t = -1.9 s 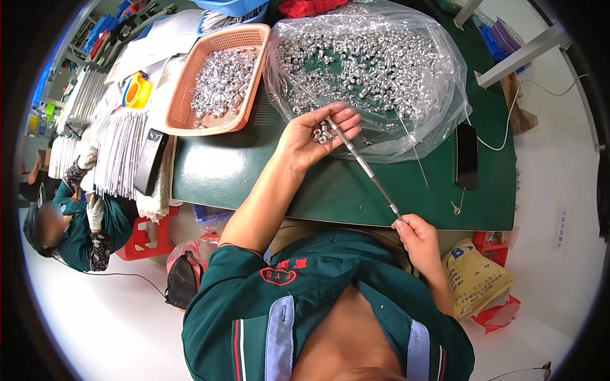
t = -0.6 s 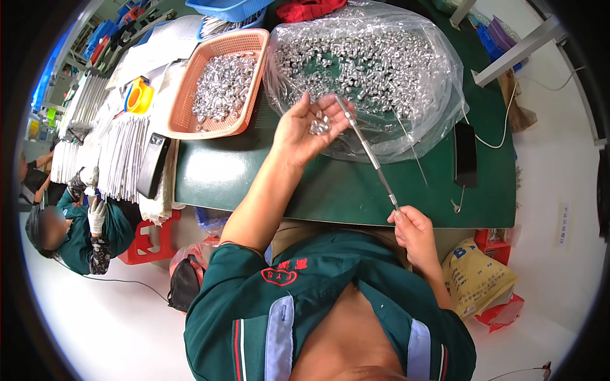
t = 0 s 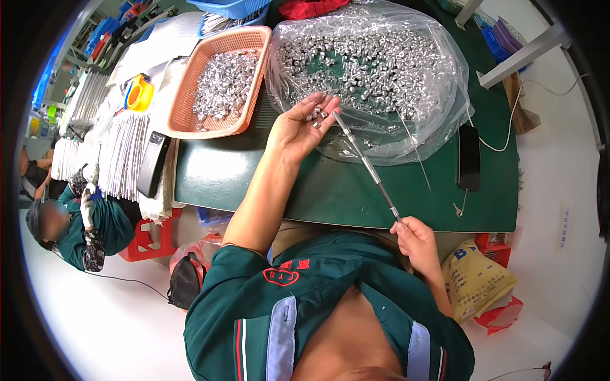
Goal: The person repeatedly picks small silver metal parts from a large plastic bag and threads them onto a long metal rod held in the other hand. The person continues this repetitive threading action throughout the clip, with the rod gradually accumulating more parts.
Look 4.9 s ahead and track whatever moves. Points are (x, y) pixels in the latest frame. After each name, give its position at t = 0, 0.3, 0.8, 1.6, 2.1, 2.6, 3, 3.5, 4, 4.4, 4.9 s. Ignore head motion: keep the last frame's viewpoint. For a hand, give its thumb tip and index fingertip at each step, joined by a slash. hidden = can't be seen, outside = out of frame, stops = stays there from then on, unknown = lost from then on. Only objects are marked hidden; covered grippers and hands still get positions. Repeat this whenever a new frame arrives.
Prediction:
handful of small silver metal parts: (316, 117) (320, 122) (332, 128) (328, 130) (329, 132) (331, 134) (330, 129) (328, 134) (332, 138) (337, 139) (327, 131)
left hand: (311, 103)/(319, 95) (319, 110)/(322, 97) (327, 110)/(337, 104) (327, 108)/(343, 103) (331, 113)/(342, 108) (320, 101)/(351, 107) (323, 105)/(347, 104) (326, 107)/(348, 105) (330, 108)/(348, 110) (322, 106)/(342, 114) (329, 116)/(340, 98)

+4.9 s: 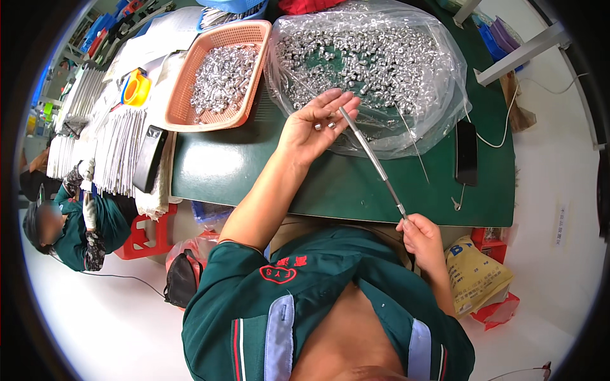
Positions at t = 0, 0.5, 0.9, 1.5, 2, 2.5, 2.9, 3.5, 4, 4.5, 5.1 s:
long metal rod: (375, 162) (366, 177) (370, 176) (373, 177) (369, 167) (375, 161) (373, 163) (366, 179) (370, 172) (371, 171) (365, 165)
handful of small silver metal parts: (326, 124) (321, 124) (320, 126) (333, 121) (341, 118) (340, 116) (333, 117) (334, 131) (336, 117) (334, 115) (333, 107)
left hand: (328, 109)/(339, 92) (328, 107)/(335, 90) (329, 105)/(338, 90) (336, 109)/(348, 102) (331, 99)/(348, 99) (334, 102)/(349, 112) (320, 94)/(345, 95) (338, 113)/(345, 100) (331, 106)/(333, 92) stops
right hand: (406, 223)/(400, 230) (406, 230)/(401, 236) (410, 231)/(406, 235) (418, 227)/(414, 233) (406, 224)/(401, 231) (403, 219)/(396, 226) (406, 225)/(400, 231) (406, 230)/(401, 234) (404, 230)/(399, 236) (405, 228)/(400, 232) (396, 225)/(390, 234)

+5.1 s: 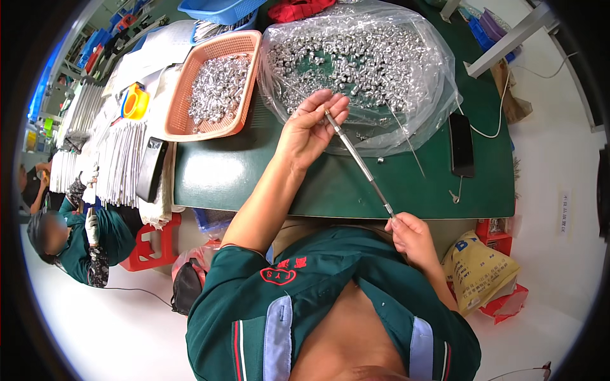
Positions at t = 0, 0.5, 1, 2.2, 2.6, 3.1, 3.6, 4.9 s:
long metal rod: (360, 164) (360, 159) (361, 172) (398, 165) (377, 174) (371, 178) (397, 147) (406, 143)
single small silver metal part: (380, 160) (380, 160) (380, 160) (367, 128) (348, 121) (348, 128) hidden hidden
left hand: (324, 109)/(326, 91) (318, 102)/(336, 94) (315, 98)/(336, 94) (356, 125)/(358, 119) (339, 121)/(345, 116) (341, 126)/(340, 126) (351, 71)/(338, 59) (351, 62)/(347, 57)
right hand: (394, 221)/(389, 230) (391, 215)/(386, 225) (401, 225)/(397, 232) (422, 226)/(416, 232) (412, 230)/(408, 236) (404, 229)/(399, 233) (416, 208)/(409, 215) (415, 201)/(410, 207)

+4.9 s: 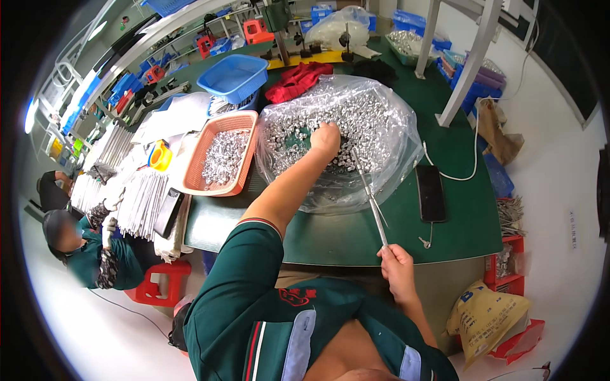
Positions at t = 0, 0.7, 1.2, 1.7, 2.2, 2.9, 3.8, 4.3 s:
long metal rod: (372, 199) (374, 197) (349, 207) (328, 206) (326, 209) (322, 210) stops
handful of small silver metal parts: hidden (302, 128) (298, 158) (290, 178) (285, 181) (281, 180) stops
left hand: (332, 134)/(329, 130) (299, 119)/(308, 123) (295, 148)/(301, 151) (290, 163)/(296, 165) (285, 168)/(291, 167) (281, 167)/(287, 167) (283, 162)/(286, 169) (283, 161)/(289, 167)
right hand: (384, 249)/(380, 255) (387, 242)/(384, 250) (372, 255)/(369, 264) (356, 255)/(353, 263) (356, 253)/(352, 260) (353, 256)/(351, 264) stops

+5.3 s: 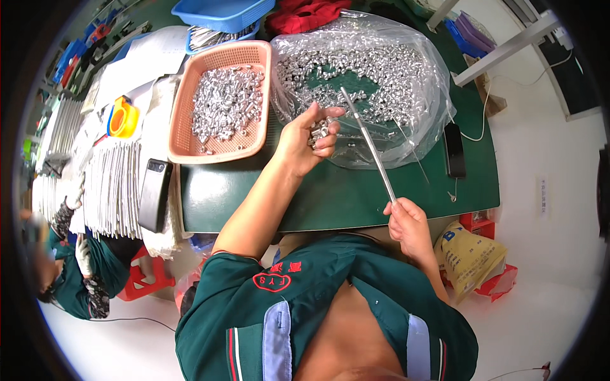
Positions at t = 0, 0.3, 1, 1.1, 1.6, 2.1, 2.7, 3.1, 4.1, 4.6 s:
long metal rod: (370, 145) (369, 152) (366, 162) (367, 160) (369, 158) (368, 160) (367, 158) (381, 161) (378, 157) (375, 159)
handful of small silver metal parts: (319, 130) (313, 132) (323, 133) (327, 132) (333, 129) (332, 128) (332, 129) (325, 115) (323, 127) (328, 125)
left hand: (319, 109)/(340, 112) (317, 116)/(331, 112) (322, 109)/(332, 105) (326, 109)/(336, 105) (337, 107)/(345, 105) (337, 106)/(343, 108) (334, 106)/(340, 109) (321, 95)/(335, 98) (326, 105)/(335, 101) (332, 105)/(341, 102)
right hand: (396, 205)/(390, 215) (395, 211)/(389, 221) (402, 214)/(397, 222) (403, 213)/(398, 221) (403, 209)/(399, 217) (399, 207)/(396, 216) (395, 205)/(393, 214) (409, 214)/(406, 225) stops

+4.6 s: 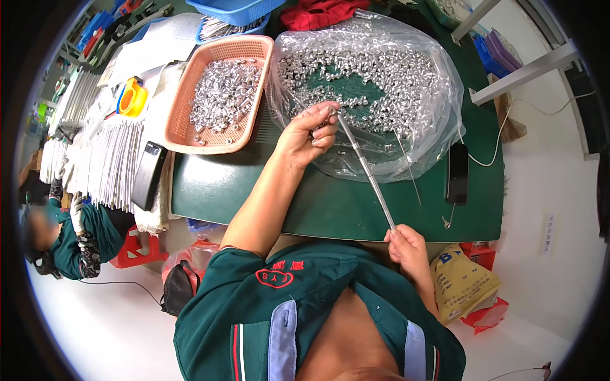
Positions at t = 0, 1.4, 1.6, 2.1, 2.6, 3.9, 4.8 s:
long metal rod: (367, 170) (363, 157) (364, 154) (368, 159) (365, 171) (368, 172) (363, 172)
handful of small silver metal parts: (317, 129) (333, 144) (335, 145) (318, 131) (319, 127) (320, 127) (325, 136)
left hand: (323, 109)/(335, 106) (348, 122)/(357, 129) (348, 122)/(359, 131) (318, 111)/(333, 107) (321, 107)/(342, 110) (320, 105)/(337, 112) (329, 110)/(345, 123)
right hand: (394, 231)/(389, 241) (385, 216)/(379, 226) (384, 213)/(378, 224) (389, 220)/(384, 229) (391, 229)/(387, 237) (394, 233)/(389, 239) (388, 229)/(382, 239)

